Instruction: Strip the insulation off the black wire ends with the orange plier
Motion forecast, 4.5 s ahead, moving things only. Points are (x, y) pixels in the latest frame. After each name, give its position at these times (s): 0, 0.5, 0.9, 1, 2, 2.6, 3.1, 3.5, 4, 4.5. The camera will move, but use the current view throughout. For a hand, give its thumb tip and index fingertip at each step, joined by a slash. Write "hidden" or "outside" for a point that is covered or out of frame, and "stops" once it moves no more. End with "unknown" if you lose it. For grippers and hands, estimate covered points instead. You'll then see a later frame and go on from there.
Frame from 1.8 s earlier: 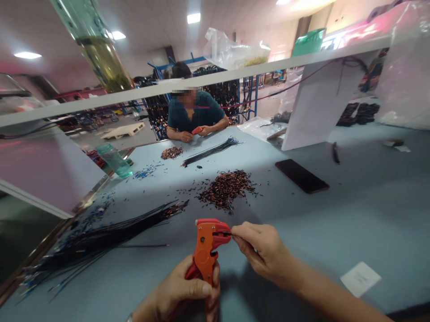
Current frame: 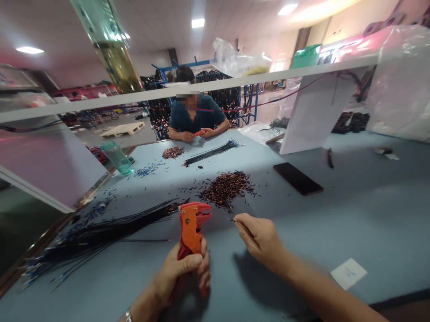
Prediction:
orange and red wire stripper plier: (191, 233) (206, 245) (221, 256) (222, 258) (224, 262) (223, 261) (222, 258) (219, 249) (199, 237) (206, 241)
short black wire: (234, 221) (235, 219) (227, 229) (228, 233) (232, 240) (231, 239) (229, 237) (232, 227) (234, 216) (234, 223)
left hand: (204, 257)/(204, 255) (201, 248)/(201, 238) (203, 252)/(210, 242) (205, 252)/(211, 243) (208, 252)/(213, 244) (208, 253)/(212, 246) (205, 254)/(210, 255) (208, 252)/(206, 257) (208, 265)/(210, 254) (212, 275)/(217, 264)
right hand: (238, 224)/(233, 229) (237, 219)/(237, 227) (224, 235)/(225, 240) (223, 239)/(225, 243) (223, 253)/(224, 258) (222, 255)/(225, 261) (217, 258)/(224, 262) (216, 252)/(226, 262) (238, 219)/(234, 221) (239, 223)/(234, 228)

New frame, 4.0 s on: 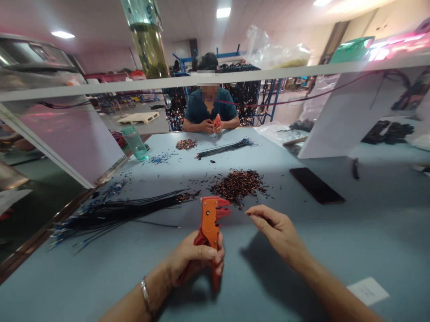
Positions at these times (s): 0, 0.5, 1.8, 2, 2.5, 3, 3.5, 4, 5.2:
orange and red wire stripper plier: (210, 227) (216, 232) (219, 236) (219, 237) (219, 237) (219, 238) (220, 238) (220, 240) (225, 252)
short black wire: (247, 213) (246, 219) (247, 223) (247, 223) (246, 224) (246, 225) (247, 226) (248, 227) (242, 219)
left hand: (218, 255)/(220, 245) (221, 265)/(226, 256) (226, 272)/(229, 261) (228, 272)/(226, 264) (229, 273)/(224, 266) (229, 275)/(225, 266) (230, 271)/(223, 270) (233, 269)/(223, 272) (220, 254)/(224, 245)
right hand: (251, 216)/(246, 217) (252, 220)/(246, 224) (250, 223)/(246, 231) (249, 224)/(246, 233) (251, 225)/(247, 236) (251, 226)/(246, 235) (252, 226)/(247, 235) (254, 229)/(246, 236) (246, 220)/(246, 228)

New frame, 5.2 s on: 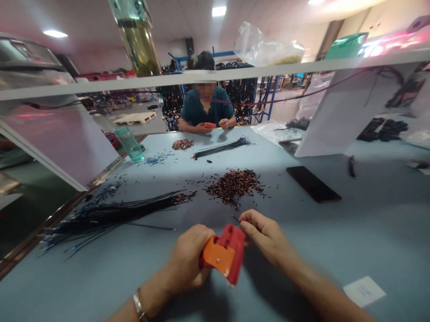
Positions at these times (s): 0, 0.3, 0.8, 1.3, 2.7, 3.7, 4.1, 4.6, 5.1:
orange and red wire stripper plier: (220, 255) (228, 260) (228, 258) (228, 258) (197, 224) (214, 237) stops
short black wire: (238, 220) (233, 238) (238, 237) (238, 237) (241, 213) (243, 222) (241, 223) stops
left hand: (215, 257)/(219, 248) (213, 252)/(220, 245) (210, 253)/(217, 244) (210, 251)/(216, 249) (212, 252)/(212, 241) (217, 277)/(224, 263) (217, 279)/(224, 265) (223, 281)/(223, 270) (223, 274)/(218, 272)
right hand: (241, 222)/(242, 229) (234, 242)/(236, 242) (230, 247)/(233, 254) (229, 250)/(231, 254) (246, 217)/(243, 221) (246, 223)/(242, 228) (245, 225)/(238, 228) (245, 226)/(240, 232) (245, 228)/(242, 236)

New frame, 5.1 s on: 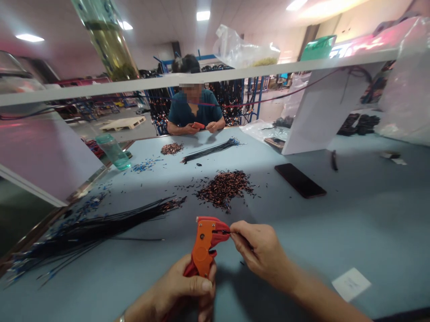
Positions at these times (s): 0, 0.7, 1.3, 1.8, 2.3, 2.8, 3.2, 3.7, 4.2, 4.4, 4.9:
orange and red wire stripper plier: (203, 249) (203, 249) (203, 245) (189, 234) (181, 236) (217, 267) (221, 270) (220, 272) (220, 273) (219, 271) (216, 261)
short black wire: (230, 233) (230, 232) (230, 232) (232, 225) (231, 223) (227, 233) (229, 246) (229, 249) (229, 250) (228, 249) (230, 234)
left hand: (213, 287)/(208, 284) (217, 283)/(208, 285) (214, 275)/(205, 280) (198, 252)/(202, 249) (202, 259)/(200, 252) (203, 265)/(212, 252) (203, 265)/(209, 255) (202, 264)/(209, 254) (202, 262)/(206, 261) (203, 262)/(206, 264) (205, 263)/(204, 266)
right hand: (235, 233)/(232, 242) (235, 232)/(230, 243) (235, 233)/(230, 243) (235, 225)/(231, 231) (234, 226)/(232, 233) (230, 233)/(228, 241) (225, 255)/(228, 266) (220, 263)/(225, 275) (222, 266)/(227, 274) (220, 267)/(227, 277) (218, 265)/(225, 279)

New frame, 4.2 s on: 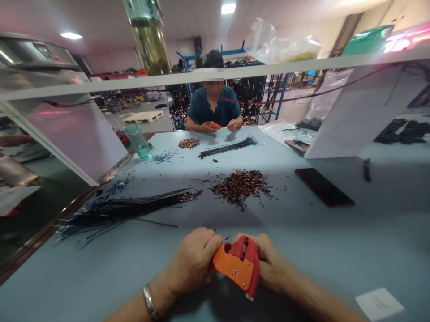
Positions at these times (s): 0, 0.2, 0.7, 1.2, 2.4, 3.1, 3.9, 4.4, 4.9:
orange and red wire stripper plier: (234, 264) (233, 262) (231, 252) (200, 221) (221, 242) (221, 243) (223, 244) (205, 226) (193, 216)
short black wire: (245, 244) (244, 243) (246, 229) (248, 218) (250, 228) (250, 229) (252, 230) (251, 220) (251, 219)
left hand: (217, 251)/(221, 251) (218, 251)/(221, 254) (220, 252)/(218, 254) (212, 247)/(214, 239) (228, 284)/(230, 272) (231, 279)/(225, 276) (235, 277)/(222, 279) (217, 250)/(216, 245) (207, 235)/(208, 226)
right hand: (237, 257)/(241, 266) (235, 258)/(241, 268) (233, 255)/(240, 270) (255, 219)/(250, 222) (253, 229)/(253, 240) (254, 229)/(252, 239) (255, 230)/(249, 237) (254, 222)/(251, 224) (254, 220)/(253, 227)

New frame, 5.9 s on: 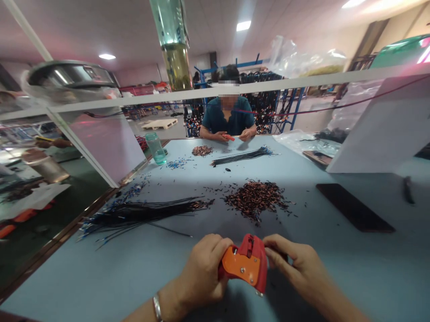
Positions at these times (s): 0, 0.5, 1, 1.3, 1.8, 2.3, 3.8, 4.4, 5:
orange and red wire stripper plier: (241, 264) (242, 266) (243, 266) (243, 267) (243, 266) (248, 276) (252, 283) (250, 284) (245, 266)
short black wire: (266, 246) (268, 243) (271, 249) (269, 247) (267, 246) (264, 249) (264, 263) (263, 264) hidden
left hand: (228, 268)/(236, 253) (232, 268)/(237, 253) (232, 269)/(236, 254) (231, 268)/(236, 255) (232, 267)/(235, 255) (227, 262)/(236, 248) (230, 266)/(239, 256) (231, 264)/(235, 266) (229, 260)/(229, 271)
right hand: (266, 248)/(262, 254) (268, 243)/(261, 240) (267, 249)/(262, 256) (265, 248)/(260, 255) (263, 248)/(264, 264) (263, 245)/(268, 255) (251, 273)/(254, 286) (249, 274)/(251, 285) (246, 276)/(251, 289)

